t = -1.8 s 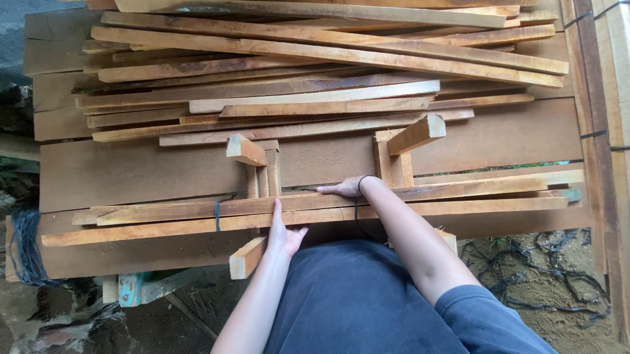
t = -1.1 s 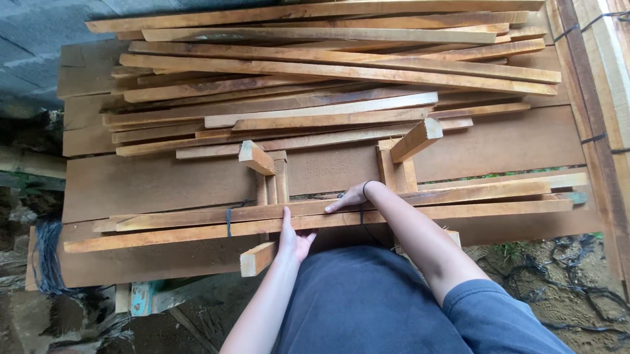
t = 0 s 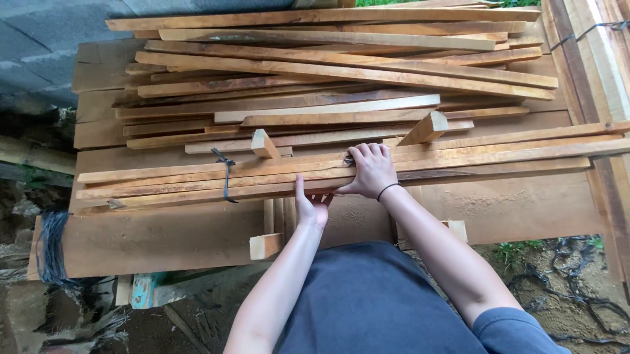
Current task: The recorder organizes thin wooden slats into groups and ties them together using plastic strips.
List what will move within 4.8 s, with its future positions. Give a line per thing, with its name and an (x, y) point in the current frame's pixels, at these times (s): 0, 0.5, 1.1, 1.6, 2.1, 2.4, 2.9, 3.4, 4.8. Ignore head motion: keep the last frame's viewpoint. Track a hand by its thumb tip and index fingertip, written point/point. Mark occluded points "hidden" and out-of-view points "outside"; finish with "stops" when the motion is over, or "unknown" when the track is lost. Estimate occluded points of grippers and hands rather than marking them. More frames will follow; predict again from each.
tied bundle of wooden slats: (335, 172) (333, 173) (333, 189) (330, 183) (323, 181) (321, 181) (323, 187) (363, 167) outside
left hand: (300, 171)/(305, 178) (297, 170)/(303, 178) (332, 195)/(335, 204) (282, 197)/(301, 199) (272, 198)/(292, 192) (274, 191)/(293, 186) (277, 200)/(295, 190) (322, 189)/(337, 180) outside
right hand: (339, 193)/(351, 149) (339, 193)/(350, 148) (339, 203)/(347, 164) (356, 146)/(363, 155) (340, 153)/(361, 168) (339, 152)/(360, 164) (355, 161)/(376, 174) (464, 152)/(470, 166) outside

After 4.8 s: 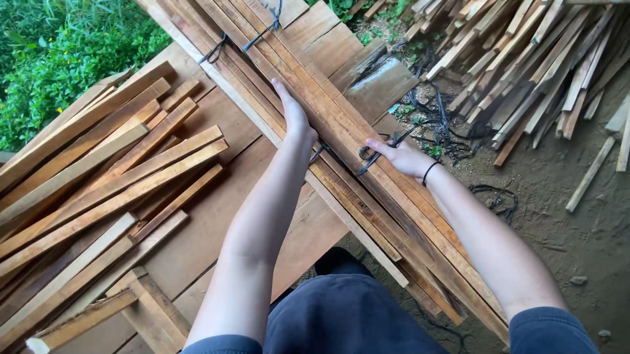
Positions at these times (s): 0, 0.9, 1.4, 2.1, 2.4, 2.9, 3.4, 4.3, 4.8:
tied bundle of wooden slats: (333, 116) (329, 111) (299, 87) stops
left hand: (274, 72)/(292, 90) (312, 85)/(274, 68) (245, 109)/(210, 99) outside outside outside outside outside (4, 303)/outside
right hand: (367, 142)/(373, 154) (357, 157)/(379, 126) (320, 133)/(337, 98) (86, 345)/(69, 310) outside (16, 317)/(33, 291) outside/(12, 300) (5, 319)/(17, 293) (22, 267)/(2, 239)

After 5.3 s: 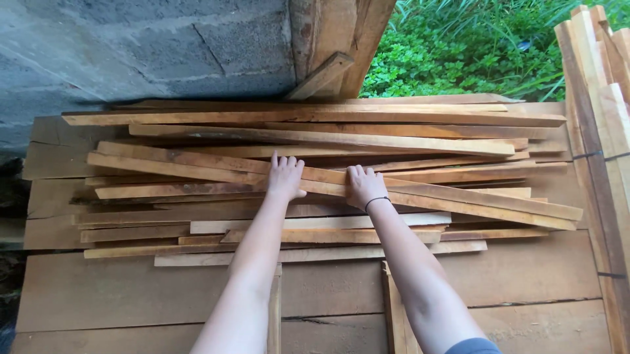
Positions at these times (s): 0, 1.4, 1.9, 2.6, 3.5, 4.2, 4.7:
long wooden slat with dark knot: (330, 176) (347, 221) (348, 271) (338, 260) (337, 258) (336, 264) (337, 271)
long orange wooden slat: (325, 188) (340, 220) stops
left hand: (302, 189)/(298, 164) (325, 260)/(317, 242) (331, 315)/(322, 296) (320, 283)/(317, 270) (324, 268)/(320, 260) (323, 280)/(319, 263) (322, 290)/(318, 274)
right hand: (350, 198)/(353, 171) (380, 259)/(382, 242) (379, 308)/(377, 290) (358, 283)/(355, 271) (348, 266)/(354, 261) (349, 281)/(355, 264) (349, 289)/(355, 273)

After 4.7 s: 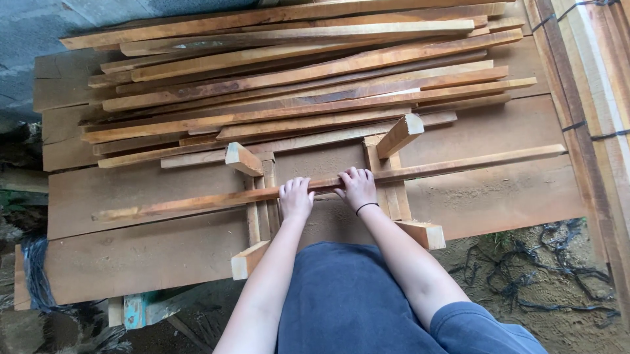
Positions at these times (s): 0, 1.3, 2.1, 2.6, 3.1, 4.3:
long wooden slat with dark knot: (327, 184) (329, 203) (330, 209) (332, 215) (333, 219) (336, 224)
left hand: (313, 194)/(308, 180) (308, 215)/(308, 198) (318, 216)/(311, 207) (315, 222)/(312, 216) (315, 230)/(311, 215) (310, 148)/(306, 143)
right hand: (338, 191)/(341, 176) (339, 208)/(343, 192) (343, 210)/(346, 202) (347, 221)/(347, 204) (349, 226)/(350, 210) (334, 135)/(342, 134)

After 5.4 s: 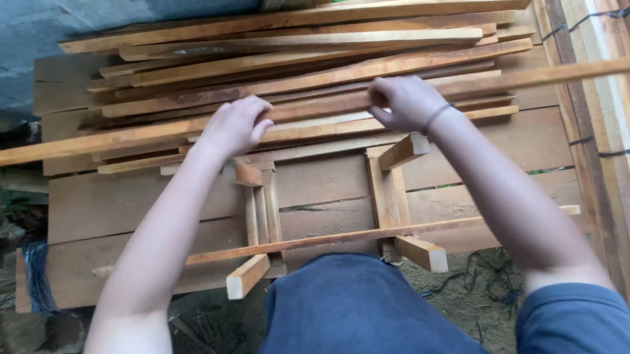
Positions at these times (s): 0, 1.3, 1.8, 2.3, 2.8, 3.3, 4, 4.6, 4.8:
long orange wooden slat: (320, 106) (321, 180) (323, 181) (323, 189) (322, 197) (321, 201) (323, 210) (321, 210) (322, 217)
left hand: (268, 124)/(269, 111) (293, 184)/(298, 176) (311, 182)/(303, 179) (311, 196)/(302, 183) (306, 206)/(301, 195) (312, 217)/(301, 198) (305, 223)/(291, 205) (303, 221)/(291, 205) (305, 225)/(294, 210)
right hand: (376, 111)/(378, 103) (350, 183)/(347, 178) (334, 178)/(339, 173) (334, 195)/(337, 178) (335, 204)/(339, 187) (333, 201)/(339, 192) (336, 214)/(345, 199) (336, 213)/(345, 203) (338, 210)/(348, 210)

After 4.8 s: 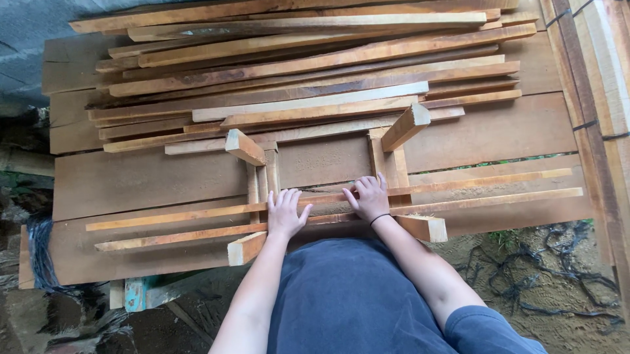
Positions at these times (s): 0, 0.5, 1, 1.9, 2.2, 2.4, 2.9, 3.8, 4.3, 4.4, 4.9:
long orange wooden slat: (328, 199) (329, 201) (328, 211) (325, 210) (324, 211) (323, 210) (329, 215) (336, 206) stops
wavy reddish wooden slat with dark patch: (325, 61) (325, 61) (325, 61) (325, 61) (325, 61) (325, 61) (325, 61) (325, 61) (327, 73) (327, 80) (331, 68)
left hand: (310, 206)/(300, 191) (309, 198)/(302, 198) (308, 210)/(303, 209) (310, 204)/(299, 216) (312, 204)/(301, 211) (316, 221)/(305, 206) (318, 237)/(305, 213) (320, 106)/(316, 109) (308, 91)/(299, 75) (305, 94)/(298, 79) (300, 79)/(299, 68)
right hand: (344, 191)/(354, 192) (344, 191)/(352, 190) (346, 207)/(353, 203) (342, 205)/(356, 206) (341, 204)/(355, 205) (339, 213)/(351, 202) (343, 226)/(352, 205) (341, 106)/(349, 101) (344, 80)/(351, 62) (348, 80)/(354, 68) (352, 76)/(366, 69)

